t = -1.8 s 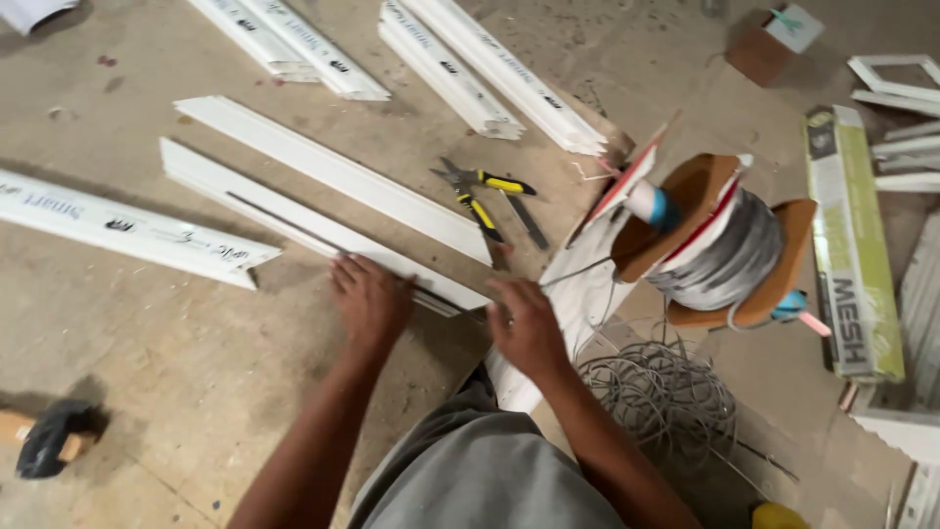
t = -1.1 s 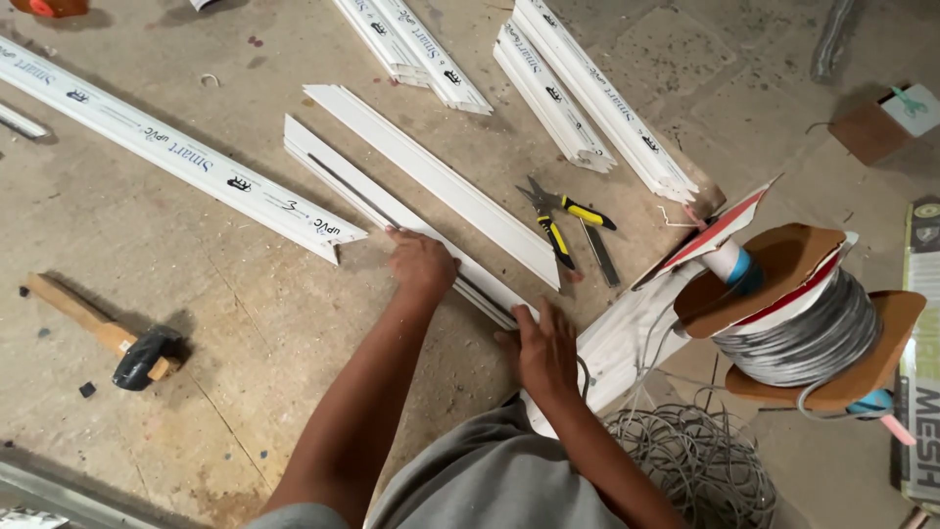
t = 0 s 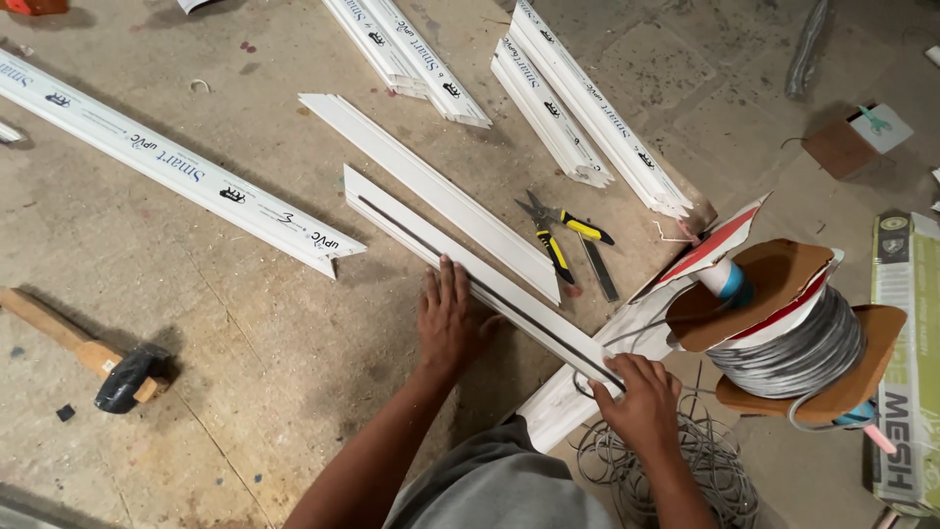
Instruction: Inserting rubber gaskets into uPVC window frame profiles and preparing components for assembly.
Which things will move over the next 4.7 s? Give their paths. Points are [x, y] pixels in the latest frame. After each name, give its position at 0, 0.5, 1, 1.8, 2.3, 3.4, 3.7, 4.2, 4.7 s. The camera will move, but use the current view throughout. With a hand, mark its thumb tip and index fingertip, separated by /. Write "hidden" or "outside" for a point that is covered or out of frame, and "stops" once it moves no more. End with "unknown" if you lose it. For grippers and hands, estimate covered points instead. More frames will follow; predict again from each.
white mitred uPVC profile: [477, 276] [478, 276] [473, 279] [464, 278] [463, 282] [460, 325] [471, 325] stops
yellow and black snips: [558, 229] [558, 229] [558, 229] [550, 236] [683, 323] [651, 431] [654, 430] [658, 435] [646, 438]
grey gasket strip: [492, 294] [495, 294] [495, 297] [521, 278] [556, 291] [767, 437] [801, 452] [795, 461] [800, 464]
left hand: [505, 318]/[455, 263] [504, 319]/[450, 261] [501, 324]/[450, 259] [540, 363]/[539, 315] [544, 369]/[555, 323] [681, 420]/[664, 395] [671, 429]/[665, 419] [675, 430]/[667, 424] [683, 434]/[672, 427]
right hand: [594, 385]/[607, 362] [593, 384]/[606, 364] [588, 383]/[601, 363] [550, 282]/[562, 221] [665, 361]/[676, 311] [618, 425]/[612, 427] [621, 423]/[616, 426] [624, 429]/[625, 434] [619, 440]/[621, 441]

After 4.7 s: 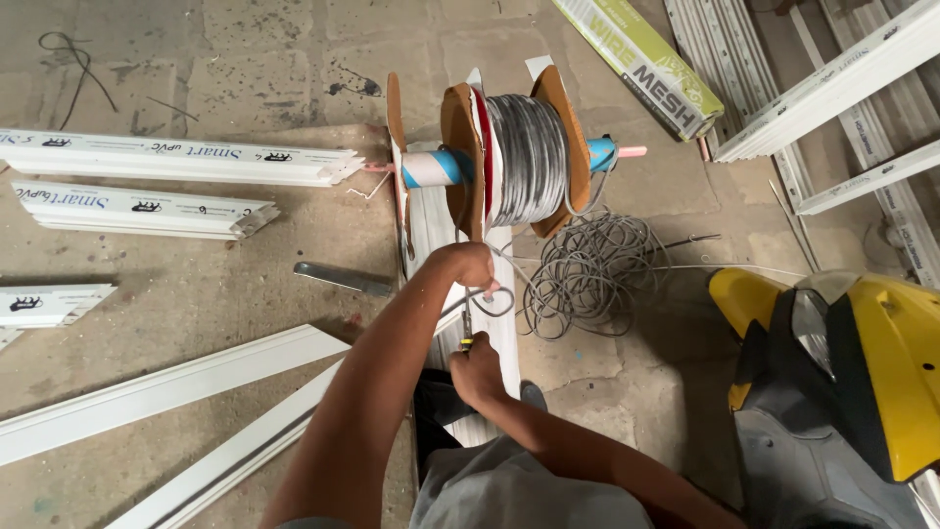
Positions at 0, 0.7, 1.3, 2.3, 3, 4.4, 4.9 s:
white mitred uPVC profile: [272, 432] [278, 409] [238, 438] [239, 443] [228, 450] outside outside
yellow and black snips: [467, 338] [602, 358] [365, 421] [321, 422] [346, 429] [393, 467] [559, 435]
grey gasket strip: [492, 301] [432, 322] outside outside outside outside outside
left hand: [496, 291]/[488, 294] [501, 336]/[504, 336] [302, 427]/[274, 418] [271, 413]/[255, 397] [299, 408]/[268, 377] [372, 405]/[383, 410] outside
right hand: [461, 356]/[468, 349] [608, 395]/[580, 365] [404, 421]/[384, 392] [359, 418]/[366, 378] [387, 417]/[383, 377] [438, 452]/[405, 415] [575, 449]/[553, 420]

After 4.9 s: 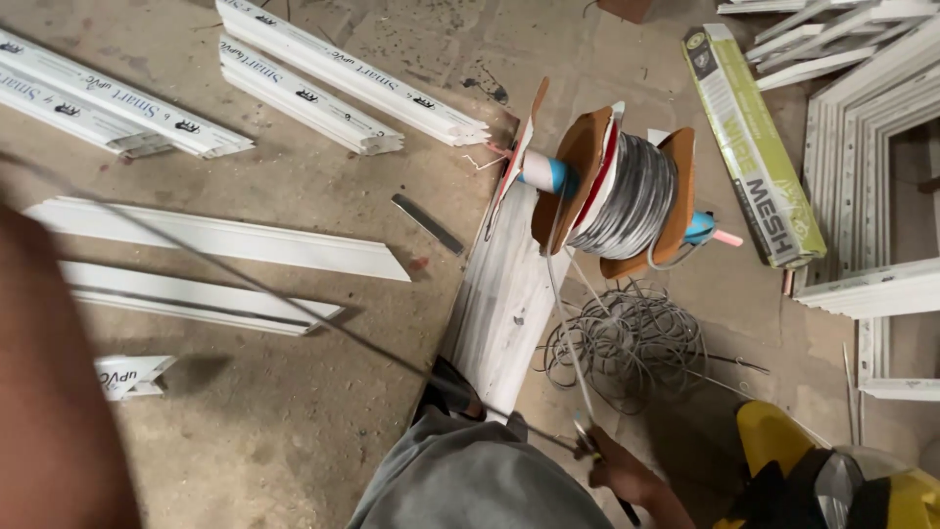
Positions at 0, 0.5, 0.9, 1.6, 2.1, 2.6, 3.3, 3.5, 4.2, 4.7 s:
white mitred uPVC profile: [220, 237] [220, 237] [220, 237] [220, 237] [220, 237] [228, 251] [278, 263] [280, 261] [282, 265] [286, 267]
yellow and black snips: [595, 448] [651, 418] [518, 299] [395, 266] [311, 393] stops
grey gasket strip: [338, 331] [298, 330] [481, 382] [360, 336] [384, 352] [477, 329] [465, 326] [462, 325] [460, 320] [453, 317]
left hand: [35, 168]/[46, 170] [198, 152]/[229, 169] [508, 347]/[510, 355] [418, 328]/[426, 339] [417, 335]/[427, 337] [411, 291]/[388, 244] [459, 351]/[447, 302] [460, 350]/[448, 300] [460, 348]/[449, 300] [421, 325]/[435, 294]
right hand: [590, 478]/[577, 443] [641, 418]/[630, 396] [502, 303]/[500, 275] [381, 272]/[396, 263] [374, 315]/[361, 302] [485, 292]/[480, 290] [465, 322]/[462, 318] [463, 320]/[460, 318] [461, 318]/[459, 316] [458, 319]/[453, 307]

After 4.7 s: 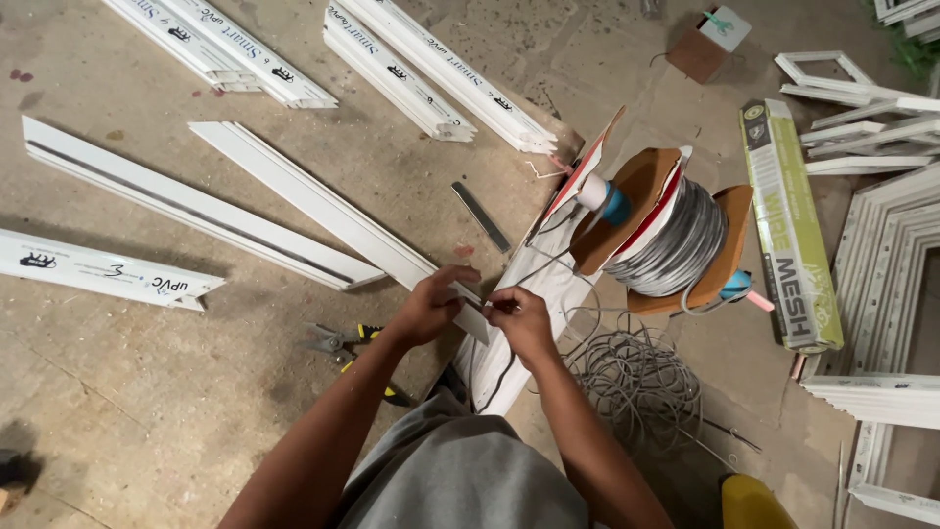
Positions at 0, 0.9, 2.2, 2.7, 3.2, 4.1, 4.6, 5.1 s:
white mitred uPVC profile: [345, 222] [329, 199] [336, 208] [363, 220] [363, 220] [348, 218] stops
yellow and black snips: [357, 348] [357, 348] [357, 348] [381, 350] [475, 380] [523, 381] [514, 359] [504, 364]
grey gasket strip: [488, 309] [416, 261] [351, 200] [403, 236] [403, 236] [498, 314] stops
left hand: [454, 309]/[476, 282] [429, 302]/[427, 277] [432, 308]/[432, 285] [398, 396]/[392, 322] [470, 405]/[489, 344] [485, 307]/[486, 297] stops
right hand: [488, 312]/[485, 301] [376, 227]/[379, 219] [347, 236]/[356, 207] [450, 355]/[453, 335] [477, 394]/[486, 336] [520, 405]/[522, 422] [506, 384]/[510, 398] [504, 385]/[505, 399]

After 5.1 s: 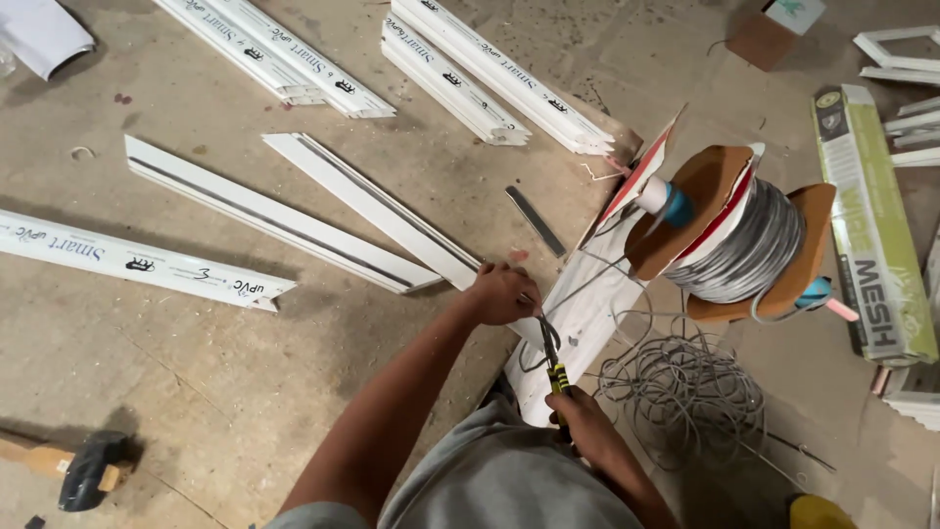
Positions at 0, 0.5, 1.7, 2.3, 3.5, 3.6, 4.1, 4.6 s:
yellow and black snips: [557, 375] [558, 380] [557, 378] [544, 383] [553, 367] [552, 370] [603, 424] [644, 400]
grey gasket strip: [543, 323] [546, 328] [552, 333] [551, 354] [564, 349] [562, 352] [593, 326] [586, 387]
left hand: [531, 312]/[532, 305] [531, 319]/[537, 311] [538, 317]/[535, 311] [601, 328]/[576, 321] [564, 347]/[556, 341] [563, 348]/[555, 343] [588, 307]/[585, 302] [565, 354]/[555, 336]
right hand: [553, 395]/[553, 409] [555, 401]/[556, 418] [551, 401]/[553, 412] [540, 411]/[545, 419] [546, 391]/[544, 405] [544, 390]/[544, 407] [600, 454]/[592, 444] [631, 443]/[601, 400]

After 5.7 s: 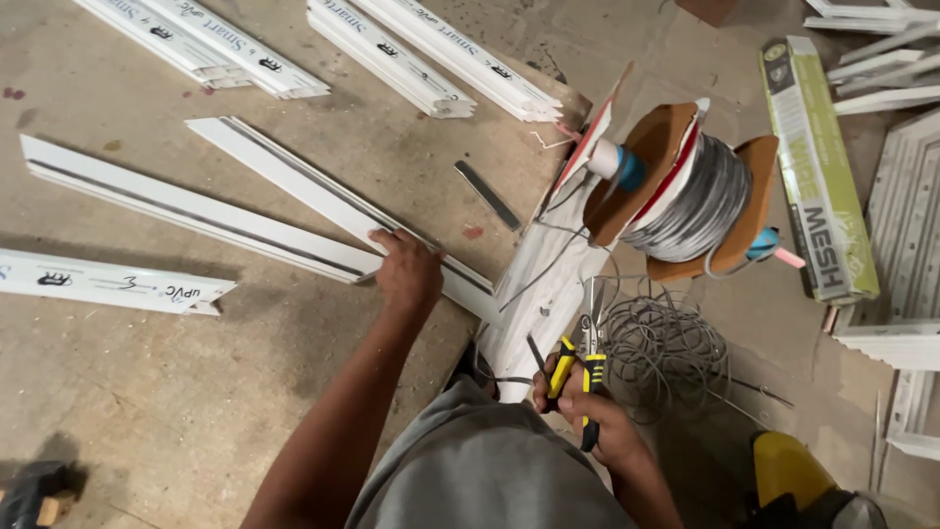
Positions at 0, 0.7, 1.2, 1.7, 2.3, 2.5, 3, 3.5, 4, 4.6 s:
white mitred uPVC profile: [198, 212] [198, 212] [198, 212] [198, 212] [203, 211] [201, 218] [234, 239] [235, 247] [264, 243] [207, 238]
white mitred uPVC profile: [350, 215] [352, 218] [346, 211] [305, 170] [274, 208] stops
yellow and black snips: [582, 367] [586, 363] [598, 346] [609, 348] [592, 350] [593, 357] [589, 340] [526, 277] [500, 174] [442, 308]
grey gasket strip: [538, 367] [542, 364] [544, 365] [533, 374] [524, 374] [521, 384] [529, 374] [495, 284] [501, 251] [220, 364]
left hand: [444, 253]/[391, 234] [447, 258]/[390, 234] [467, 308]/[461, 242] [411, 220]/[415, 162] [324, 219]/[236, 228] [305, 237]/[227, 242] [328, 225]/[238, 244] [375, 263]/[313, 247] [448, 307]/[414, 258] [171, 403]/[147, 374]
right hand: [569, 404]/[546, 368] [575, 399]/[553, 368] [587, 379]/[564, 354] [598, 385]/[573, 357] [582, 387]/[563, 357] [584, 392]/[561, 362] [579, 378]/[561, 348] [512, 313]/[505, 288] [490, 219]/[482, 200] [444, 360]/[424, 293]

